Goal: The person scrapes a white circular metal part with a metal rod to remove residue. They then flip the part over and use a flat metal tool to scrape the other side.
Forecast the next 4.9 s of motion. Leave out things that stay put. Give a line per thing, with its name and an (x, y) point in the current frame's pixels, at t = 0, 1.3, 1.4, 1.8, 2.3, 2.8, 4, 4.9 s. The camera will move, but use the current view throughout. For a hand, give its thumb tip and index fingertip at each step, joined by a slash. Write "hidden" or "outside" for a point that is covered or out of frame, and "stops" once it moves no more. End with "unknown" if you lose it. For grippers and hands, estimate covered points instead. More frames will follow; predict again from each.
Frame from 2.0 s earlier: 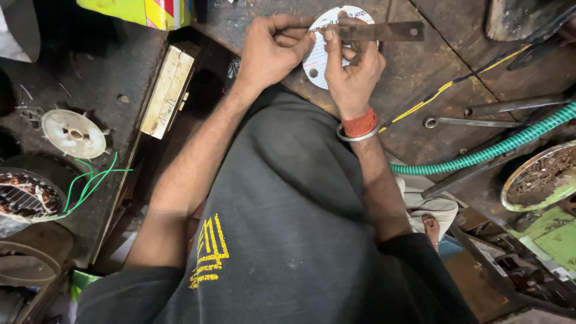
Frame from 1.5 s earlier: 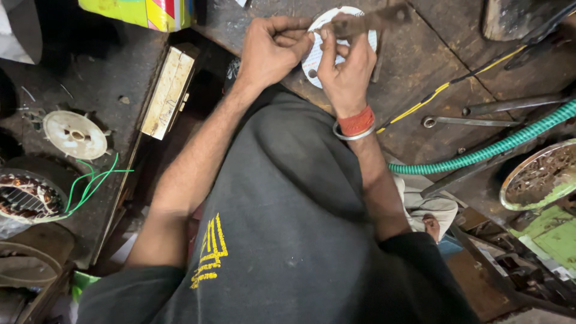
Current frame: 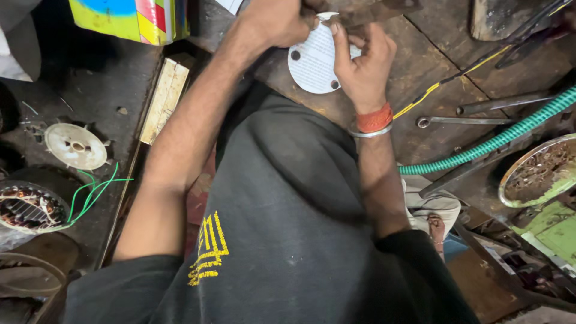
flat rusty metal blade: (373, 12) (367, 8) (367, 7) (369, 9) (366, 16) (361, 13) (445, 40) (379, 38)
left hand: (317, 22)/(322, 9) (322, 23)/(333, 6) (321, 21)/(333, 4) (320, 21)/(333, 3) (321, 19)/(331, 2) (319, 15)/outside (300, 33)/(296, 15) (307, 41)/(300, 21)
right hand: (338, 26)/(349, 27) (349, 20)/(357, 10) (348, 20)/(357, 10) (349, 20)/(360, 17) (345, 25)/(352, 13) (348, 22)/(352, 14) (410, 38)/(429, 41) (346, 42)/(356, 41)

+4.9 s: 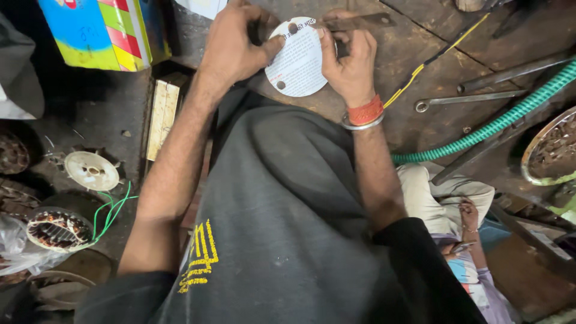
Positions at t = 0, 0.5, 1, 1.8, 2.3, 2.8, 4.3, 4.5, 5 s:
flat rusty metal blade: (355, 22) (369, 32) (352, 36) (338, 39) (346, 33) (333, 39) (329, 38) (344, 24) (339, 22)
left hand: (282, 39)/(272, 22) (306, 29)/(299, 15) (295, 21)/(297, 12) (296, 20)/(302, 16) (294, 20)/(298, 13) (292, 32)/(298, 17) (291, 27)/(291, 12) (291, 31)/(294, 14) (294, 34)/(297, 9)
right hand: (323, 32)/(333, 30) (332, 33)/(341, 26) (321, 36)/(327, 32) (318, 33)/(318, 28) (323, 32)/(324, 25) (315, 35)/(314, 27) (308, 33)/(307, 26) (315, 29)/(323, 22) (314, 25)/(315, 19)

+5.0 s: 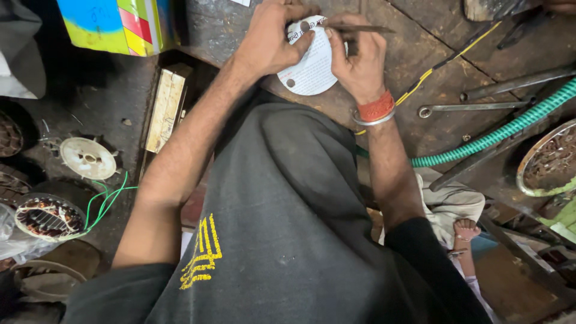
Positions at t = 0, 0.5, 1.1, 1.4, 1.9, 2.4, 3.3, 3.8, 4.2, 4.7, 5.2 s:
flat rusty metal blade: (356, 28) (346, 27) (348, 33) (347, 37) (349, 36) (367, 21) (350, 9) (339, 20) (333, 29) (340, 20) (402, 47)
right hand: (331, 29)/(333, 22) (326, 28)/(329, 20) (327, 32)/(328, 23) (326, 34)/(325, 26) (330, 30)/(329, 24) (335, 29)/(343, 26) (326, 28)/(343, 34) (324, 28)/(325, 18) (324, 28)/(323, 19) (329, 23)/(328, 15) (351, 65)/(368, 54)

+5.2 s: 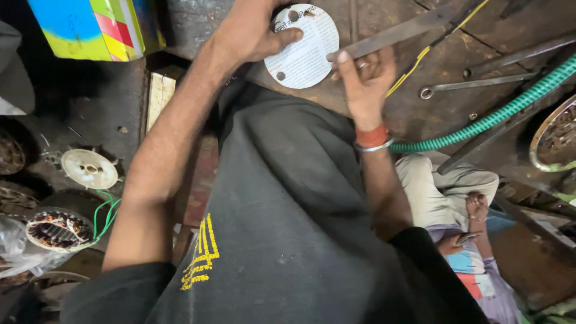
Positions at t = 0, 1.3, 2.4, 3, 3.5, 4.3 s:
white printed disc with holes: (301, 47) (301, 61) (299, 57) (294, 58) (301, 49) (303, 45)
flat rusty metal blade: (396, 34) (411, 13) (394, 20) stops
rusty metal rod: (355, 22) (365, 31) (305, 81) (306, 83) (324, 72) (311, 68)
left hand: (299, 38)/(301, 8) (291, 42)/(287, 18) (282, 48)/(277, 14) (276, 57)/(261, 35) (291, 32)/(283, 9) (289, 35)/(283, 3)
right hand: (344, 56)/(361, 44) (354, 37)/(367, 22) (311, 69)/(326, 66) (313, 76)/(329, 71) (327, 67)/(346, 64) (316, 64)/(325, 60)

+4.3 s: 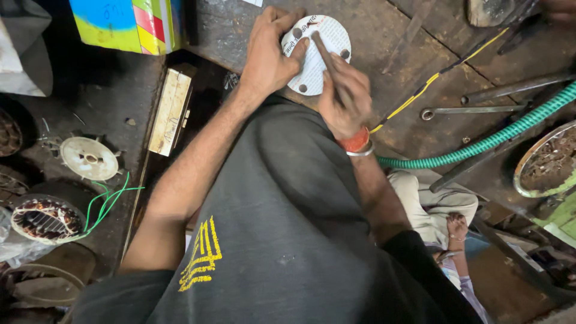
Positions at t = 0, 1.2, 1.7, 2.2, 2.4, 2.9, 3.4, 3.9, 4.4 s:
rusty metal rod: (334, 73) (333, 77) (332, 76) (335, 73) (340, 81) (362, 76) (337, 76) (336, 71) (341, 70)
left hand: (302, 44)/(300, 13) (302, 47)/(301, 11) (301, 45)/(301, 13) (299, 46)/(298, 11) (302, 46)/(297, 19) (304, 46)/(288, 38) (306, 28)/(300, 22) (303, 26)/(297, 20) (301, 26)/(297, 21)
right hand: (326, 74)/(337, 71) (325, 75)/(339, 77) (323, 75)/(338, 76) (325, 73)/(337, 74) (331, 74)/(344, 80) (352, 75)/(374, 70) (330, 78)/(349, 79) (327, 70)/(341, 69) (330, 69)/(336, 64)

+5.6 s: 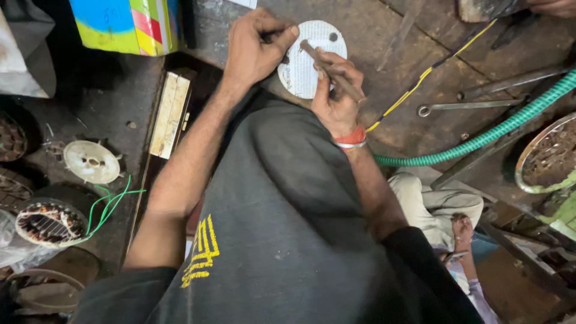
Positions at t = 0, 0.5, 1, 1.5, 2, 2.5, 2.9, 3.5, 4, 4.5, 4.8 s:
rusty metal rod: (333, 72) (356, 67) (351, 44) (366, 37) (362, 51) (353, 47) (338, 82) (339, 84) (340, 84) (341, 83) (334, 79)
left hand: (297, 32)/(291, 25) (296, 30)/(290, 26) (297, 31)/(291, 27) (295, 34)/(289, 29) (295, 34)/(291, 28) (296, 36)/(290, 31) (292, 34)/(283, 36) (291, 36)/(283, 36) (289, 39)/(282, 39) (297, 31)/(291, 25) (297, 33)/(290, 27)
right hand: (322, 75)/(336, 68) (345, 67)/(371, 54) (339, 49)/(374, 20) (344, 41)/(361, 27) (343, 47)/(362, 30) (339, 46)/(358, 27) (323, 75)/(343, 73) (323, 69)/(332, 71) (323, 71)/(336, 67) (325, 72)/(342, 70) (321, 70)/(333, 68)

